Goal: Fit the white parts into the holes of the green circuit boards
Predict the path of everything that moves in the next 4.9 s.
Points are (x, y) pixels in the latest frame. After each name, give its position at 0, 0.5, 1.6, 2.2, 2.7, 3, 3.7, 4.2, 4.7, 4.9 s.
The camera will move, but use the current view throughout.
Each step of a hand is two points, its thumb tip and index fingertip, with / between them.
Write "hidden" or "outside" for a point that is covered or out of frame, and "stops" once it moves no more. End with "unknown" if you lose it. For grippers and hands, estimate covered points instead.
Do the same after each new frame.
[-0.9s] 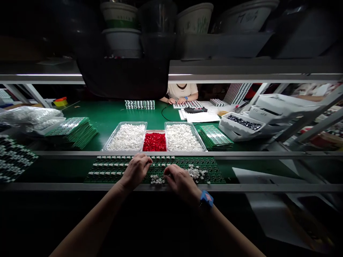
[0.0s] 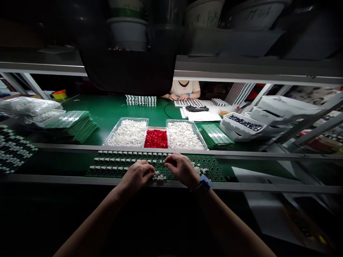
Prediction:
small white connector: (165, 163) (158, 160) (158, 161) hidden hidden hidden hidden hidden hidden hidden
small white connector: (154, 173) (145, 174) (142, 193) (138, 189) (139, 168) (139, 167) hidden hidden hidden hidden
small white connector: hidden hidden hidden hidden (167, 178) (174, 170) (183, 170) (177, 167) (163, 167) hidden
small white connector: hidden hidden hidden hidden hidden hidden (158, 172) (145, 171) (140, 173) (142, 169)
left hand: (152, 173)/(155, 173) (143, 177)/(146, 175) (140, 198)/(142, 192) (137, 194)/(138, 189) (137, 168)/(140, 169) (139, 167)/(140, 169) (156, 172)/(158, 173) (145, 175)/(145, 172) (141, 176)/(141, 173) (141, 171)/(143, 170)
right hand: (166, 164)/(165, 164) (160, 160)/(159, 161) (159, 160)/(159, 161) (165, 173)/(163, 171) (170, 178)/(169, 179) (177, 174)/(173, 175) (185, 171)/(181, 171) (180, 170)/(177, 170) (168, 171)/(164, 170) (160, 173)/(161, 176)

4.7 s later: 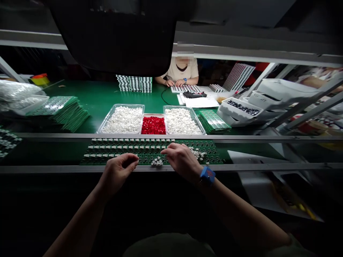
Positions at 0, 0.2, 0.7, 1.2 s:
small white connector: (138, 159) (139, 155) (142, 151) hidden
small white connector: hidden (157, 159) (168, 154) (175, 153)
left hand: (139, 162)/(139, 160) (139, 157)/(141, 157) (141, 154)/(143, 156) (152, 164)/(153, 165)
right hand: (167, 156)/(163, 156) (159, 158)/(159, 161) (171, 156)/(167, 156) (178, 155)/(175, 154)

